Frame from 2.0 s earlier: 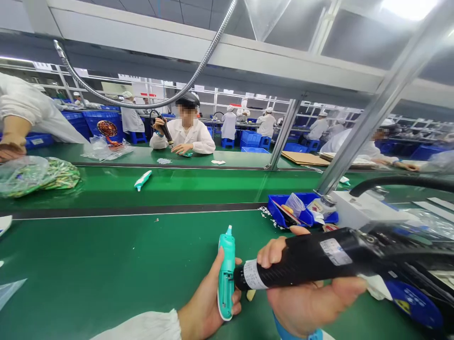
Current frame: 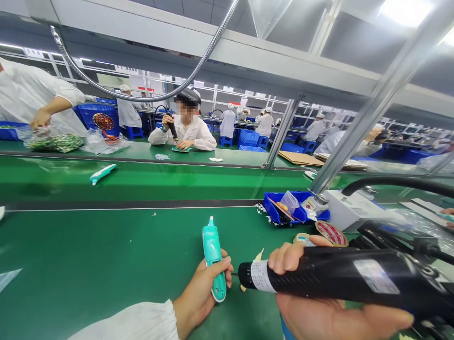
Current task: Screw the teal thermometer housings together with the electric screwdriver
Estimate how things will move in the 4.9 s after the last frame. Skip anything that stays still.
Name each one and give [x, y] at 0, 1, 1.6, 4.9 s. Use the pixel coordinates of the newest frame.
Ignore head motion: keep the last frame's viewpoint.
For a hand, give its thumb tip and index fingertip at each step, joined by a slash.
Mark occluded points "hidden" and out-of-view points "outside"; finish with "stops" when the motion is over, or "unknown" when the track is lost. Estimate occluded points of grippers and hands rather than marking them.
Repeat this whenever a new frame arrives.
teal thermometer housing with circuit board: [214, 260] [212, 260] [222, 270] [194, 225]
black electric screwdriver: [333, 275] [327, 306] [423, 326] hidden
left hand: [231, 256]/[226, 254] [230, 257]/[224, 253] [246, 278]/[238, 266] unknown
right hand: [438, 324]/[316, 240] outside/[304, 273] unknown

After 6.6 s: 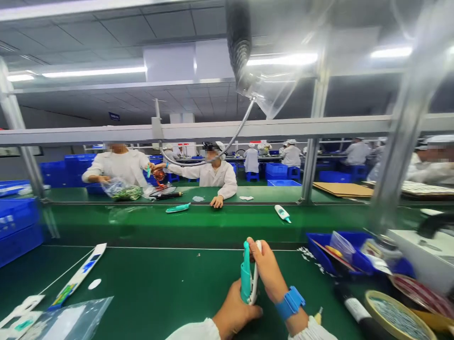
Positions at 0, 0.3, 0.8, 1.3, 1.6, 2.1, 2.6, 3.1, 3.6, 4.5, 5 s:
teal thermometer housing with circuit board: [245, 275] [241, 269] [230, 277] [241, 291] [231, 300] [250, 310] [239, 318] [239, 326] [238, 330] [238, 330] [239, 326]
white thermometer front cover: [255, 277] [270, 273] [270, 264] stops
bamboo tweezers: hidden [309, 284] [309, 284] [309, 284] [309, 284] [301, 316] [302, 310] [294, 274] [278, 268] [277, 273] [282, 279]
left hand: [263, 314]/[256, 288] [262, 298]/[251, 282] [238, 273]/[233, 259] [226, 257]/[228, 254] [235, 262]/[238, 274] [258, 328]/[253, 304] [260, 311]/[262, 307] [260, 310]/[258, 326] [259, 313]/[258, 329] [261, 314]/[259, 330] [262, 314]/[260, 323]
right hand: [248, 237]/[251, 249] [277, 238]/[274, 255] [259, 264]/[264, 274] [235, 301]/[231, 305] [239, 326]/[242, 326] [312, 327]/outside [322, 339]/outside [290, 294]/[286, 309] [278, 299]/[272, 316] [273, 307]/[270, 324] [274, 305]/[268, 319]

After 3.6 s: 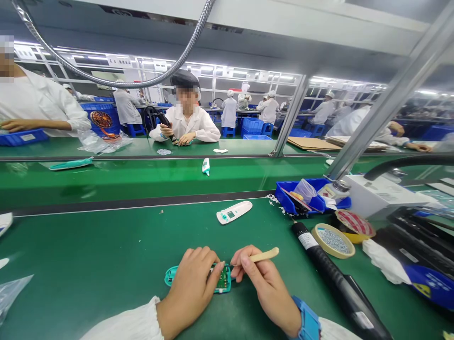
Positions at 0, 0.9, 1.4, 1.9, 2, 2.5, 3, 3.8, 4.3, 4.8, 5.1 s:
bamboo tweezers: [260, 257] [254, 264] [268, 286] [259, 277] [251, 274] [248, 272] [252, 279] [236, 284] [236, 285] [252, 302] [246, 290]
left hand: [222, 261]/[220, 271] [223, 261]/[220, 271] [224, 263]/[222, 266] [224, 296]/[217, 267] [224, 296]/[218, 269] [222, 296]/[219, 267] [220, 293]/[219, 266] [222, 295]/[219, 268] [220, 293]/[219, 265] stops
right hand: [242, 252]/[234, 265] [236, 258]/[231, 271] [238, 257]/[230, 268] [236, 254]/[227, 265] [232, 255]/[224, 267] [236, 257]/[227, 268] [240, 274]/[233, 291] [232, 279]/[226, 295] [230, 278]/[225, 297] [237, 269]/[229, 285] [238, 266]/[230, 278]

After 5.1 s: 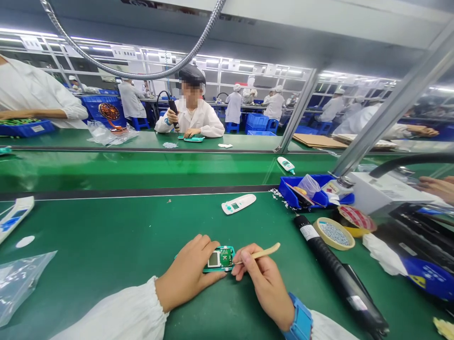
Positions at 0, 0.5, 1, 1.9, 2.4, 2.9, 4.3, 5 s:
bamboo tweezers: [259, 254] [257, 253] [269, 252] [252, 211] [255, 203] [257, 203] [265, 226] hidden
large clear plastic bag: hidden hidden hidden hidden [27, 132] [51, 164] [154, 231] hidden
left hand: [224, 271]/[223, 251] [226, 271]/[224, 248] [226, 272]/[224, 251] [223, 272]/[224, 248] [222, 274]/[221, 241] [97, 176]/[54, 161] [161, 172]/[156, 172] [58, 228]/[32, 202]
right hand: [243, 249]/[235, 261] [241, 247]/[235, 260] [252, 244]/[243, 258] [249, 214]/[242, 207] [244, 207]/[243, 208] [244, 206]/[247, 210] [266, 226]/[258, 218] [100, 204]/[118, 189]

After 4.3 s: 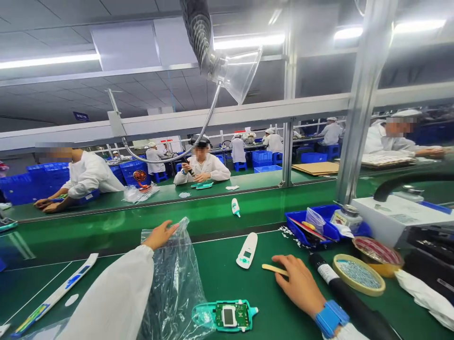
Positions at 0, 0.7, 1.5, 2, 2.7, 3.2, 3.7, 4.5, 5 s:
white thermometer front cover: [247, 250] [247, 250] [247, 250] [247, 250] [247, 250] [247, 250] [247, 250] [237, 262] [242, 266]
bamboo tweezers: [277, 270] hidden hidden hidden [286, 275] stops
large clear plastic bag: [174, 279] [92, 287] [127, 288] [112, 303] [120, 305] [142, 310] [135, 287] [123, 288] [123, 288]
left hand: [179, 222]/[175, 223] [122, 270]/[114, 252] [105, 278]/[101, 289] [119, 296]/[115, 271] [107, 278]/[121, 266] [118, 297]/[136, 277] [127, 282]/[133, 273] [235, 253]/[236, 255] [235, 247]/[236, 253]
right hand: [280, 271]/[271, 262] [144, 252]/[151, 241] [162, 258]/[176, 232] unknown

